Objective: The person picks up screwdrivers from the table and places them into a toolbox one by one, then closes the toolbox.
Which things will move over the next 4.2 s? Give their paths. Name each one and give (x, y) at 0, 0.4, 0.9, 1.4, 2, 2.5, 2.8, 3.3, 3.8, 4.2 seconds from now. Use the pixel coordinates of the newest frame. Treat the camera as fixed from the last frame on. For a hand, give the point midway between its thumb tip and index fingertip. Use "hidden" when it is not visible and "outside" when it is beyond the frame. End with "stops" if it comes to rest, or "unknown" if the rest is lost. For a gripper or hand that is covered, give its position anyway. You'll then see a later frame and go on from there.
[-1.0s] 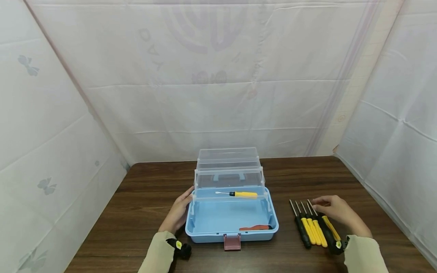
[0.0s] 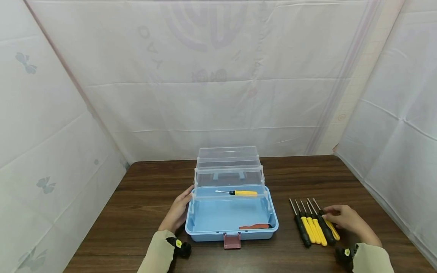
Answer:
yellow-handled screwdriver with black collar: (327, 220) (327, 220) (328, 219) (328, 219) (327, 216) (319, 207) (311, 199) (296, 190) (283, 185) hidden
right hand: (320, 214) (320, 216) (320, 216) (321, 217) (318, 212) (310, 203) (302, 197) (287, 188) (274, 183) unknown

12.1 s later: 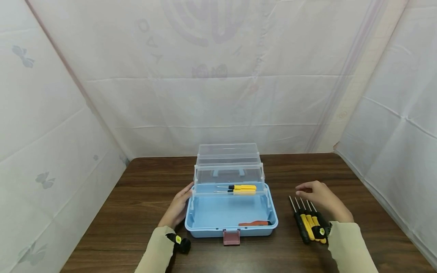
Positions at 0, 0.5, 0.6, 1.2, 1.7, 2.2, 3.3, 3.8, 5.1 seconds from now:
right hand: (292, 194) (300, 199) (302, 200) (307, 208) (309, 213) (310, 215) (307, 216) (306, 216) (307, 212)

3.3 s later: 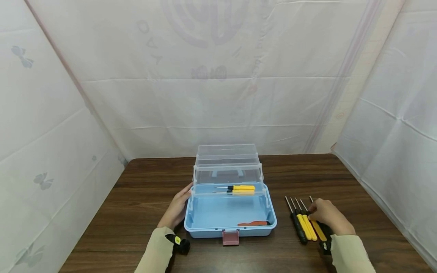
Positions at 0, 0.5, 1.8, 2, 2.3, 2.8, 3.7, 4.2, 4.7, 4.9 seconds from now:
yellow-handled screwdriver with black collar: (313, 221) (313, 221) (315, 218) (315, 216) (314, 215) (313, 211) (306, 199) (299, 190) (291, 184) (286, 181)
right hand: (305, 216) (305, 216) (305, 212) (305, 211) (304, 210) (302, 205) (296, 195) (288, 188) (280, 180) (276, 179)

